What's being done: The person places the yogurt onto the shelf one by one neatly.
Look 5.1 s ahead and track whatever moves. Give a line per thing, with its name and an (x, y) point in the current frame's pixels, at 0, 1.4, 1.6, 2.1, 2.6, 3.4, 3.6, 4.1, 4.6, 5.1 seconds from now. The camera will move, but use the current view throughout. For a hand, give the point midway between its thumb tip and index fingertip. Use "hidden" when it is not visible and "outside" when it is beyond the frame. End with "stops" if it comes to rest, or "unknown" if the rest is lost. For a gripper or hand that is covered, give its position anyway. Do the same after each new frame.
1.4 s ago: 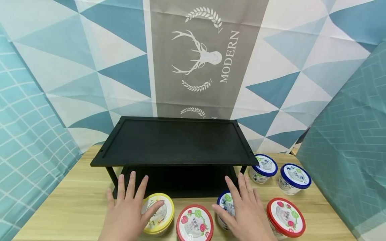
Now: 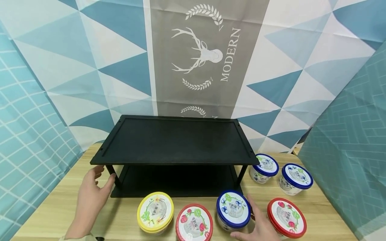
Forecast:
yogurt tub with blue lid: (233, 212) (234, 212) (233, 212) (235, 212) (245, 204) (263, 190) (269, 181) (271, 171) (269, 162) (265, 152)
right hand: (238, 214) (234, 214) (234, 215) (235, 214) (244, 206) (265, 189) (269, 182) (271, 171) (267, 160) (262, 151)

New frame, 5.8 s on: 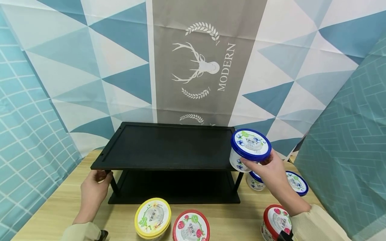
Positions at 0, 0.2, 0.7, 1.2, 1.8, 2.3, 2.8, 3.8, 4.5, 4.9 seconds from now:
yogurt tub with blue lid: (250, 150) (247, 148) (241, 146) (234, 145) (225, 144) (217, 143) (211, 143) (203, 143) (200, 142) (197, 141)
right hand: (248, 150) (246, 149) (239, 146) (232, 144) (224, 144) (216, 143) (210, 144) (202, 142) (198, 141) (195, 139)

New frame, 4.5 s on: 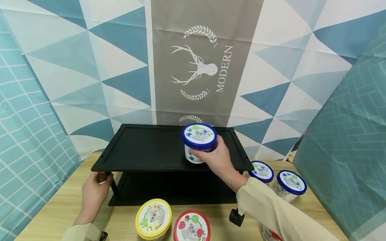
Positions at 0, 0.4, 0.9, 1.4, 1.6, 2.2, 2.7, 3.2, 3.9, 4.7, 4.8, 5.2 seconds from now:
yogurt tub with blue lid: (199, 143) (196, 141) (193, 140) (188, 138) (187, 138) (180, 139) (173, 140) (169, 140) (163, 141) (155, 142) (155, 142) (152, 142)
right hand: (197, 141) (194, 140) (191, 138) (186, 136) (185, 136) (178, 138) (172, 139) unknown

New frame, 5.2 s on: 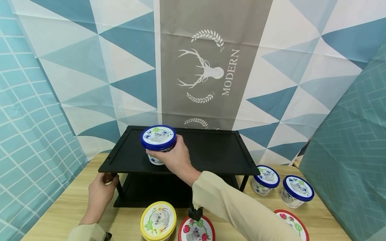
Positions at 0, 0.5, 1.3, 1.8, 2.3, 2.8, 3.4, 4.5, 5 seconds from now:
yogurt tub with blue lid: (159, 144) (154, 145) (148, 144) (141, 144) (129, 143) (125, 143) stops
right hand: (157, 142) (151, 143) (145, 142) (138, 141) (125, 141) (120, 140) (119, 142) (132, 144) (154, 149)

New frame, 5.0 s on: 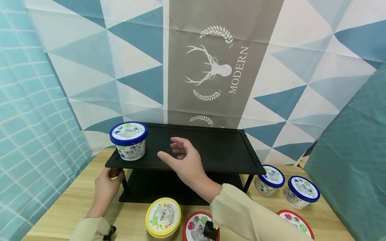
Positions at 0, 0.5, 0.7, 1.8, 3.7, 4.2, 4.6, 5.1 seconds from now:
yogurt tub with red lid: (199, 229) (199, 229) (199, 229) (202, 229) (226, 215) (264, 190) (277, 173) (278, 159)
right hand: (161, 146) (195, 165) (204, 175) (206, 230) (227, 215) (260, 193) (273, 176) (275, 161)

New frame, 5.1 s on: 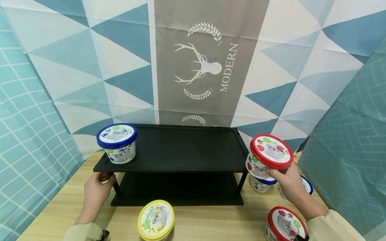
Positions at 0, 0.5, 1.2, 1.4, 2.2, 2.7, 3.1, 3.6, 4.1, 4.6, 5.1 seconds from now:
yogurt tub with red lid: (269, 157) (265, 152) (259, 150) (258, 150) (253, 150) (251, 150) (249, 149) (244, 149) (241, 149) (236, 148) (231, 147)
right hand: (266, 159) (262, 152) (257, 149) (256, 149) (252, 151) (249, 151) (247, 150) (243, 149) (239, 149) (235, 149) (230, 148)

